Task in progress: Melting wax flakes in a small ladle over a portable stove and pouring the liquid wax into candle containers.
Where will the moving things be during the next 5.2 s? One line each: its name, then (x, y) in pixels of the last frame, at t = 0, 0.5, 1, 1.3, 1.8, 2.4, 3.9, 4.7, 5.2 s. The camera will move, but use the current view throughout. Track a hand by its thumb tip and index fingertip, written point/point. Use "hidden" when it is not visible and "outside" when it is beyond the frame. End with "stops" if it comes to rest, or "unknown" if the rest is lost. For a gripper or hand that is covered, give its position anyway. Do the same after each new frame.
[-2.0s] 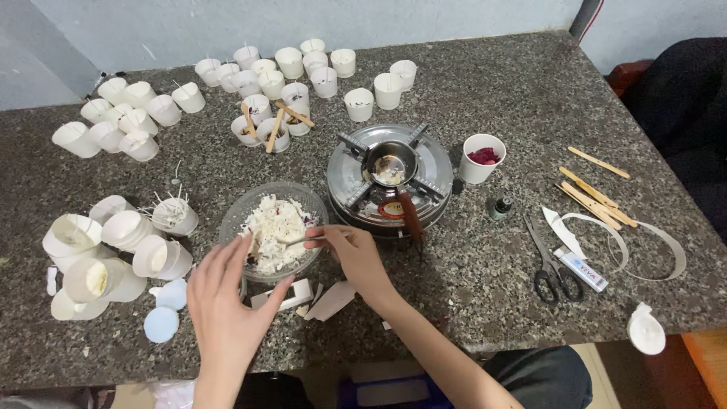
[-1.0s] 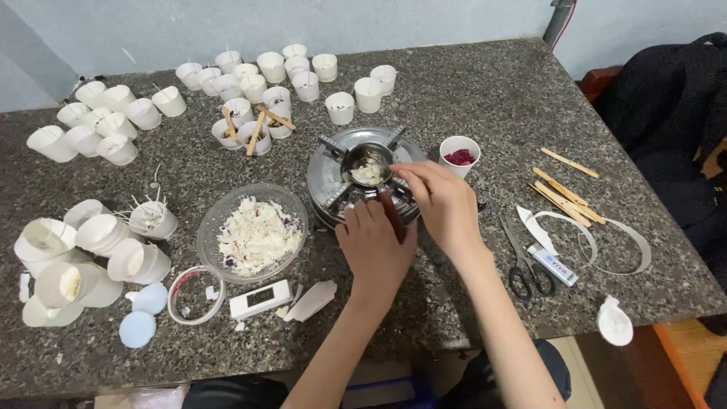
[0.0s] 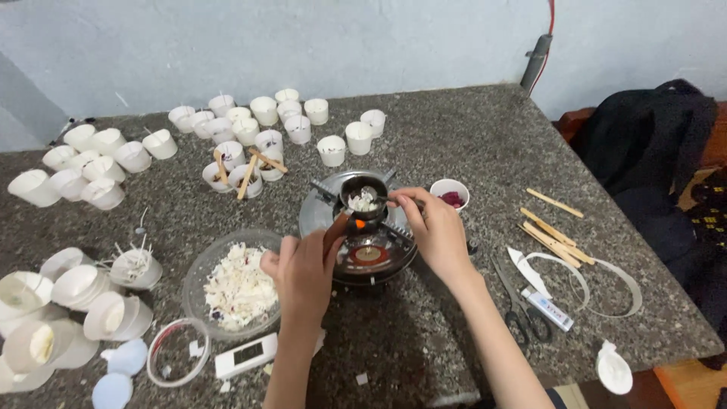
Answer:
metal spoon: (385, 199) (374, 208) (371, 201) (380, 200) (372, 212) (366, 213) (374, 206) (377, 196) (374, 204)
left hand: (340, 240)/(323, 242) (333, 250)/(320, 245) (335, 247)/(319, 246) (335, 249)/(319, 247) (332, 248)/(317, 250) (332, 248)/(319, 249) (329, 249)/(316, 250) (327, 249)/(315, 249) (333, 250)/(317, 249)
right hand: (401, 197)/(390, 197) (392, 203)/(382, 207) (396, 188)/(380, 199) (395, 190)/(387, 197) (387, 204)/(382, 211) (384, 201)/(373, 213) (387, 199)/(382, 208) (394, 190)/(381, 193) (397, 199)/(385, 205)

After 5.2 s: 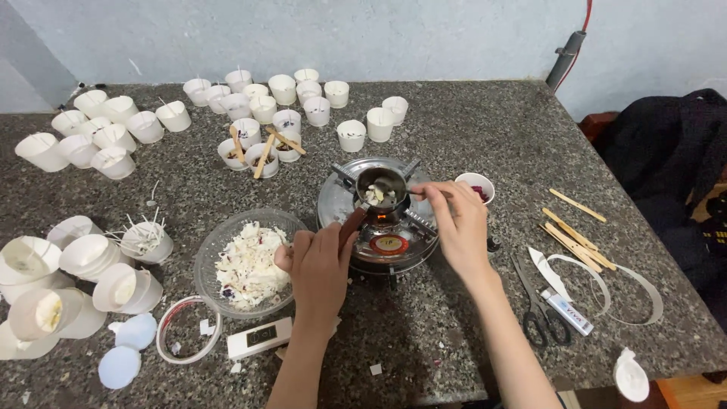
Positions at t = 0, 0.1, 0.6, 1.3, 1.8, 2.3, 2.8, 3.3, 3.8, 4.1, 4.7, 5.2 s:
metal spoon: (404, 191) (408, 194) (413, 170) (415, 176) (411, 171) (402, 186) (406, 180) (404, 176) (412, 175) (413, 177) (407, 182) (407, 185)
small metal ladle with wooden handle: (374, 197) (373, 198) (378, 176) (379, 188) stops
left hand: (353, 236)/(336, 234) (352, 236)/(338, 236) (353, 209)/(334, 207) (353, 219)/(338, 215) stops
right hand: (430, 187)/(415, 192) (432, 186)/(414, 192) (439, 146)/(425, 163) (438, 147)/(421, 168) (439, 161)/(422, 167) (425, 169)/(408, 184) (438, 163)/(416, 178) (435, 156)/(416, 170) (442, 161)/(421, 175) (444, 162)/(424, 174) (434, 167)/(412, 184) (436, 171)/(413, 187)

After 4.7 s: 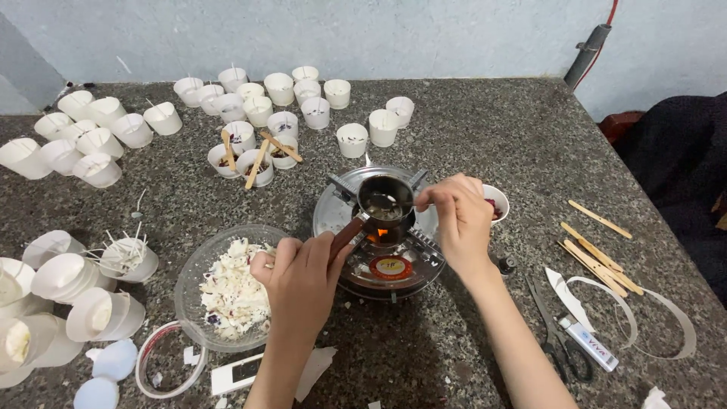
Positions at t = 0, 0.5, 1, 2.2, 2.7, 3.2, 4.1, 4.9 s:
right hand: (443, 188)/(417, 204) (444, 195)/(418, 208) (468, 185)/(440, 196) (450, 191)/(421, 206) (449, 183)/(430, 196) (450, 177)/(427, 196) (446, 171)/(421, 188) (432, 191)/(416, 201)

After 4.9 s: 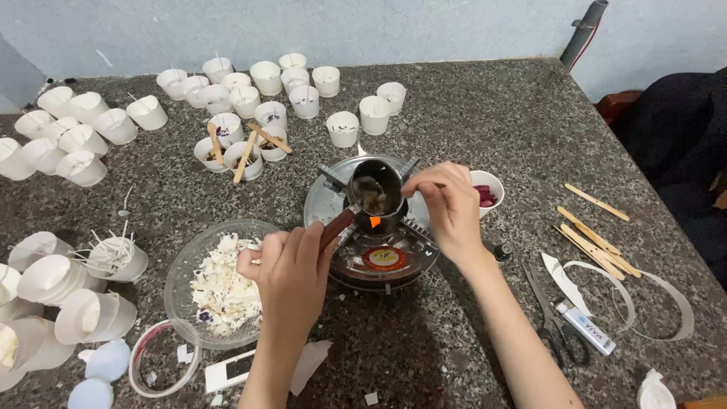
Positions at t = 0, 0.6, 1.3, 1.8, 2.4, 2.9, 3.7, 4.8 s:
right hand: (422, 179)/(406, 191) (436, 176)/(416, 197) (436, 186)/(415, 198) (423, 188)/(408, 205) (435, 174)/(419, 187) (434, 160)/(410, 184) (428, 165)/(405, 183) (428, 174)/(410, 198)

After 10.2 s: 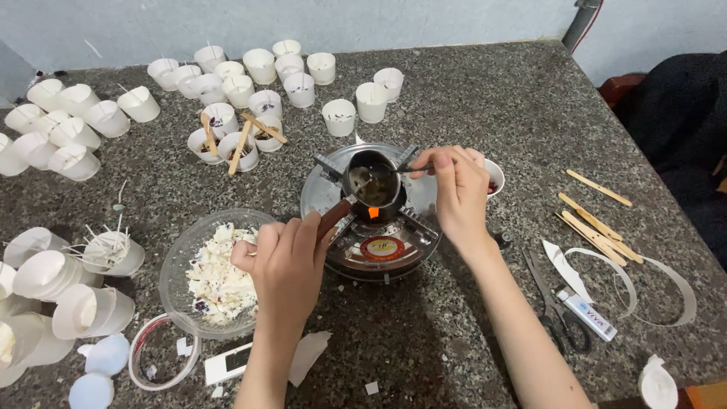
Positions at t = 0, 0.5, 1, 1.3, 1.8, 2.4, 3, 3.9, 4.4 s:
right hand: (441, 148)/(414, 165) (430, 146)/(407, 172) (444, 140)/(419, 158) (442, 139)/(419, 153) (457, 138)/(430, 154) (434, 147)/(417, 168) (428, 149)/(412, 170) (448, 142)/(426, 154) (437, 144)/(419, 167)

